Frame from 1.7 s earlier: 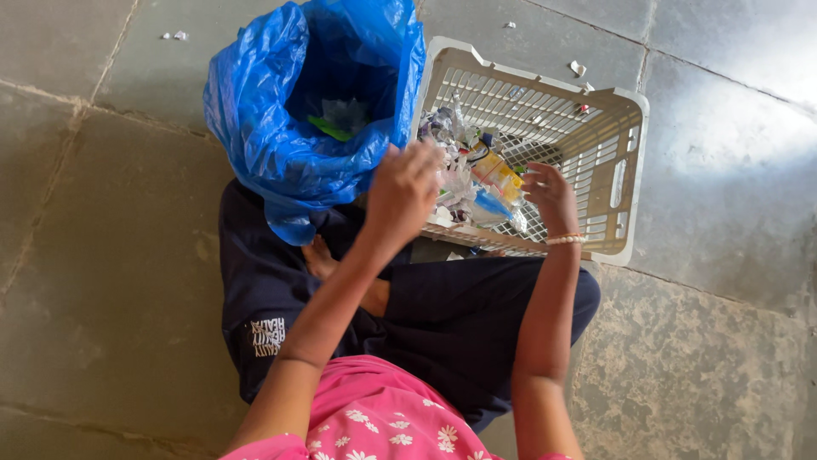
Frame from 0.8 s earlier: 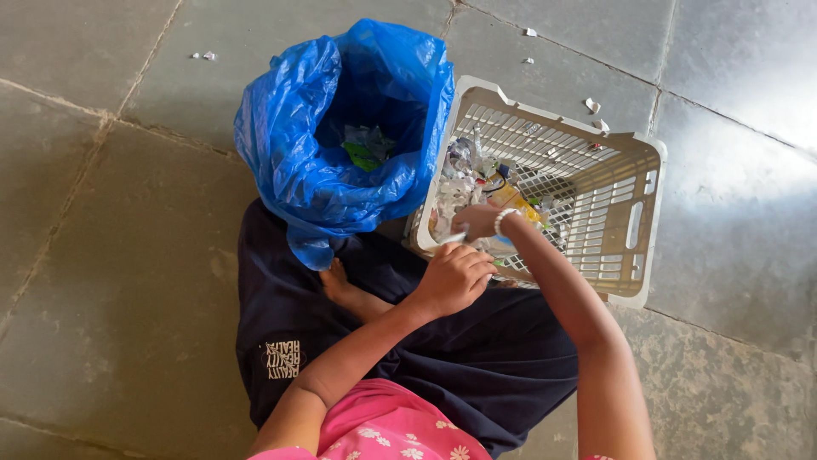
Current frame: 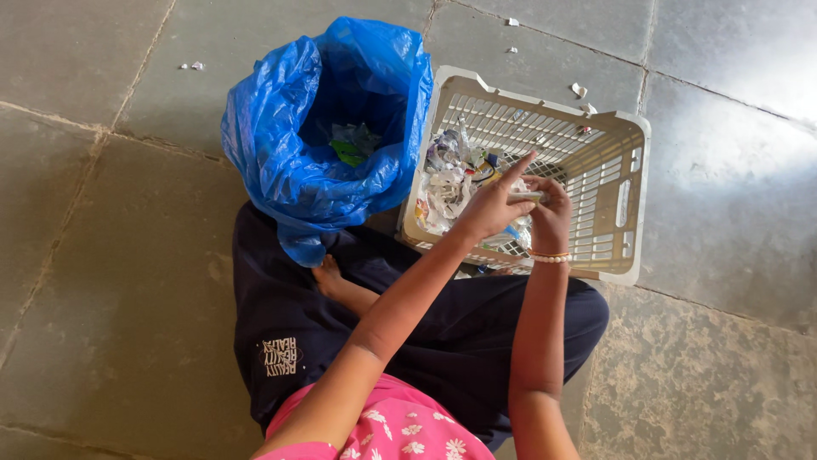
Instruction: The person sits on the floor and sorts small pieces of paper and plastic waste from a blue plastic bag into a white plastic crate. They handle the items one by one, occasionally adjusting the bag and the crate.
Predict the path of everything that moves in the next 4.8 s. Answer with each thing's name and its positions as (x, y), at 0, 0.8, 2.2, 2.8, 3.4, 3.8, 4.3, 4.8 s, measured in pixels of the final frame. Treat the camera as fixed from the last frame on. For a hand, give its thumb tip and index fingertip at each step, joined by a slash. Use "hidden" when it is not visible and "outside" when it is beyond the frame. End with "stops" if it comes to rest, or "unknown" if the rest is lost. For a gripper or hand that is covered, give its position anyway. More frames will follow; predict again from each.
white and pink wrapper: (525, 194) (412, 119) (366, 129) stops
white plastic scrap: hidden hidden (445, 219) (516, 197) (495, 169) (372, 102) hidden hidden
handful of crumpled paper scraps: (446, 198) (446, 198) (453, 204) (527, 182) (521, 191) stops
left hand: (534, 208)/(526, 158) (402, 116)/(401, 94) (480, 254)/(484, 239) (488, 233)/(481, 209) (489, 166)/(494, 148) (385, 104)/(362, 69) (431, 145)/(415, 103) (513, 217)/(502, 174)
right hand: (522, 197)/(533, 189) (524, 195)/(528, 185) (457, 234)/(437, 196) (526, 198)/(514, 166) (505, 201)/(518, 174) (510, 199)/(525, 174) (513, 199)/(526, 175) (516, 203)/(524, 175)

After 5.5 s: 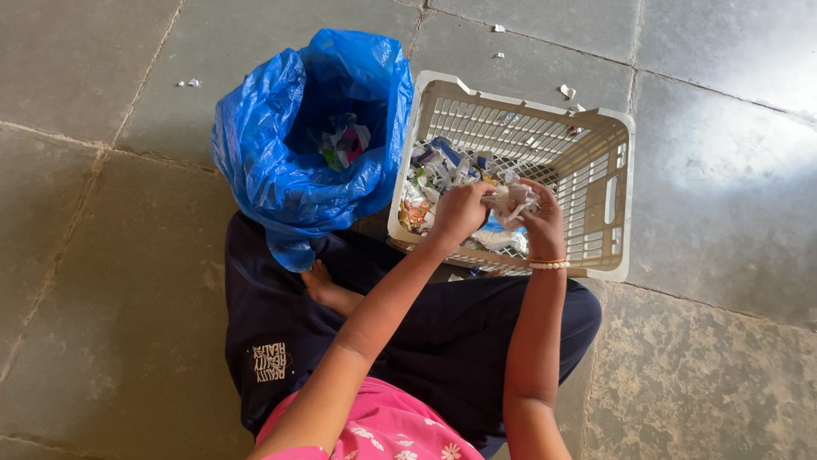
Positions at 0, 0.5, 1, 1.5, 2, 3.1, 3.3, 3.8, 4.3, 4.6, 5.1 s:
handful of crumpled paper scraps: (516, 201) (512, 202) (526, 199) stops
clear and maroon wrapper: (498, 199) (478, 185) (450, 163) (375, 92) (324, 82) (320, 133) (320, 133) (320, 133) hidden hidden hidden
white and green torn wrapper: hidden hidden hidden hidden hidden (512, 179) (513, 183) (493, 155) (367, 73) (334, 100) (335, 137)
left hand: (488, 202)/(495, 190) (463, 177)/(469, 172) (451, 150)/(451, 137) (372, 70)/(368, 64) (314, 35)/(311, 32) (512, 198)/(493, 146) (511, 194)/(507, 154) (482, 156)/(487, 137) (359, 74)/(350, 49) (344, 99)/(331, 78) (402, 142)/(392, 120)
right hand: (510, 206)/(519, 180) (504, 216)/(511, 186) (528, 212)/(528, 188) (530, 214)/(529, 190) (528, 213)/(528, 190) (522, 203)/(532, 176) stops

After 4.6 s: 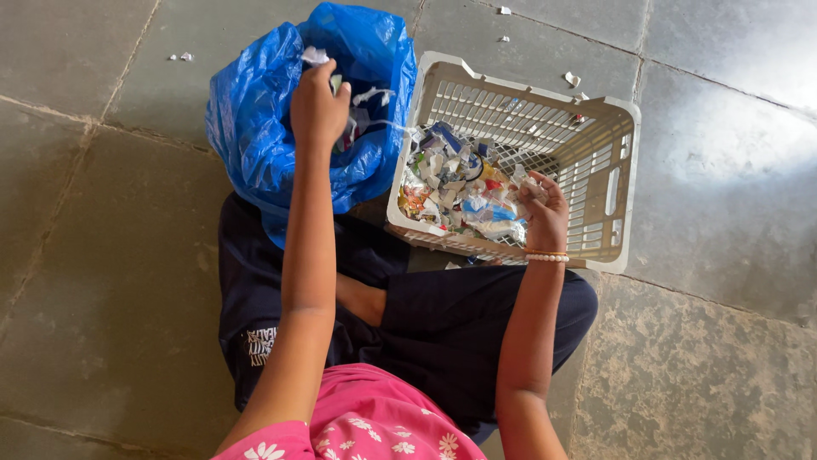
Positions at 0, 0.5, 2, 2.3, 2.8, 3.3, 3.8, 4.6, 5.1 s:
handful of crumpled paper scraps: (531, 189) (532, 191) (535, 186) (544, 191) (544, 190) (540, 189) (520, 191) (508, 200) (520, 197)
white and green torn wrapper: (334, 82) (334, 121) (334, 121) (334, 121) (334, 121) hidden hidden hidden hidden
clear and white scrap: hidden hidden (514, 188) (509, 186) (423, 113) (356, 120) hidden hidden hidden
left hand: (345, 82)/(333, 58) (404, 129)/(395, 105) (507, 190)/(511, 180) (498, 181)/(498, 174) (413, 101)/(414, 93) (353, 100)/(348, 78) (512, 197)/(505, 166) (500, 197)/(504, 188) (490, 198)/(494, 190)
right hand: (524, 193)/(532, 173) (525, 194)/(532, 175) (528, 186)/(547, 164) (535, 189)/(545, 172) (540, 191)/(547, 177) (540, 189)/(545, 177) (516, 198)/(522, 183) (494, 205)/(496, 197) (503, 198)/(510, 183)

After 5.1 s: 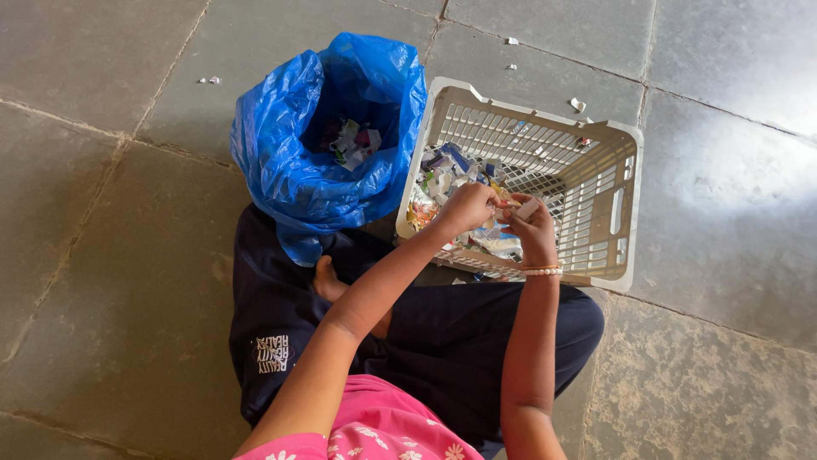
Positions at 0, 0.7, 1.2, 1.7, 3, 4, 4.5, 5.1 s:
handful of crumpled paper scraps: (523, 210) (527, 208) (528, 208) (529, 207) (521, 209) (540, 202) (539, 207) (516, 214)
left hand: (495, 211)/(498, 204) (492, 214)/(493, 207) (492, 216)/(494, 209) (492, 216)/(494, 210) (496, 192)/(505, 173) (480, 157)/(483, 149) (402, 127)/(362, 88) (510, 216)/(502, 186)
right hand: (506, 210)/(513, 197) (513, 205)/(520, 190) (515, 204)/(520, 190) (515, 206)/(520, 191) (518, 208)/(521, 185) (535, 203)/(538, 183) (531, 205)/(542, 185) (499, 222)/(512, 185)

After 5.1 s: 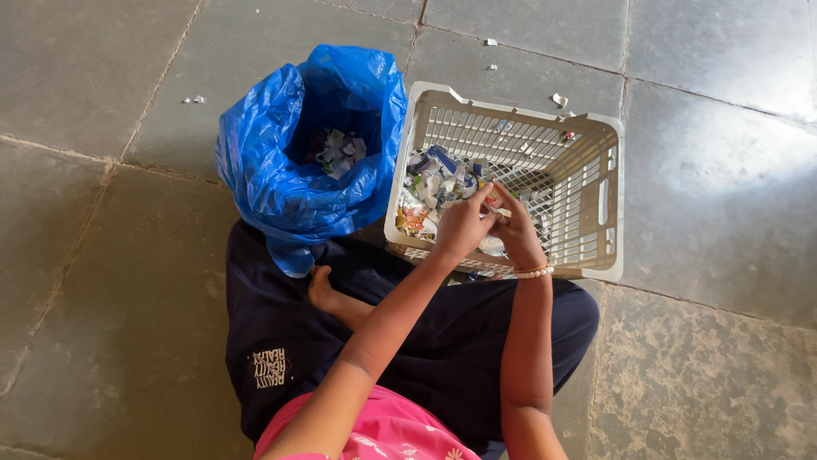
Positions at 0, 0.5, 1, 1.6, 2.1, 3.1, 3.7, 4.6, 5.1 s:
handful of crumpled paper scraps: (503, 212) (482, 205) (353, 136) hidden hidden hidden hidden hidden hidden
orange and brown snack wrapper: (411, 220) (411, 220) (411, 220) (411, 220) (411, 220) (411, 220) (411, 220) (411, 220) (432, 213)
left hand: (497, 215)/(487, 186) (488, 209)/(483, 196) (367, 150)/(356, 117) (496, 219)/(497, 184) (488, 205)/(492, 188) (335, 149)/(330, 132) (436, 217)/(432, 195) (448, 241)/(433, 244) (445, 242)/(433, 244)
right hand: (487, 221)/(497, 184) (495, 212)/(509, 184) (502, 207)/(510, 187) (503, 204)/(506, 181) (503, 205)/(503, 176) (504, 200)/(500, 178) (487, 200)/(482, 183) (435, 240)/(410, 208) (432, 250)/(425, 245)

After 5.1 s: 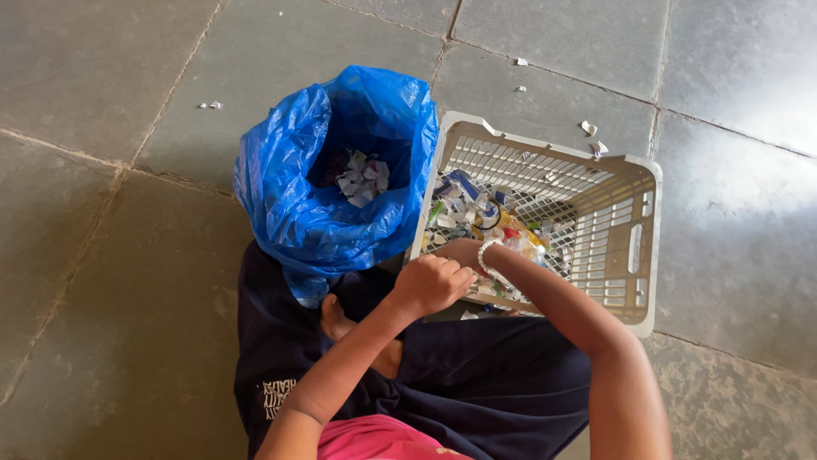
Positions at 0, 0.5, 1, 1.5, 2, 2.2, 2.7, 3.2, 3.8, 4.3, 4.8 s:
small white paper scrap: hidden hidden hidden hidden (491, 218) (467, 202) hidden hidden hidden hidden hidden
orange and brown snack wrapper: (459, 246) (484, 243) (490, 253) (499, 246) (510, 241) (516, 238) (517, 237) (523, 241) (526, 227) (400, 160) hidden
left hand: (472, 282)/(459, 281) (473, 271)/(471, 258) (492, 266)/(477, 218) (490, 247)/(488, 231) (493, 228)/(476, 223) (465, 206)/(458, 203) (389, 186)/(355, 148) (522, 229)/(507, 203) (503, 221)/(507, 211) (393, 160)/(362, 148) (519, 232)/(503, 185)
right hand: (450, 276)/(443, 270) (481, 246)/(478, 226) (494, 255)/(502, 232) (497, 246)/(506, 227) (507, 246)/(516, 226) (515, 241)/(526, 225) (515, 240)/(525, 225) (511, 245)/(521, 224) (524, 240)/(535, 225) (538, 237)/(546, 224) (535, 236)/(539, 223)

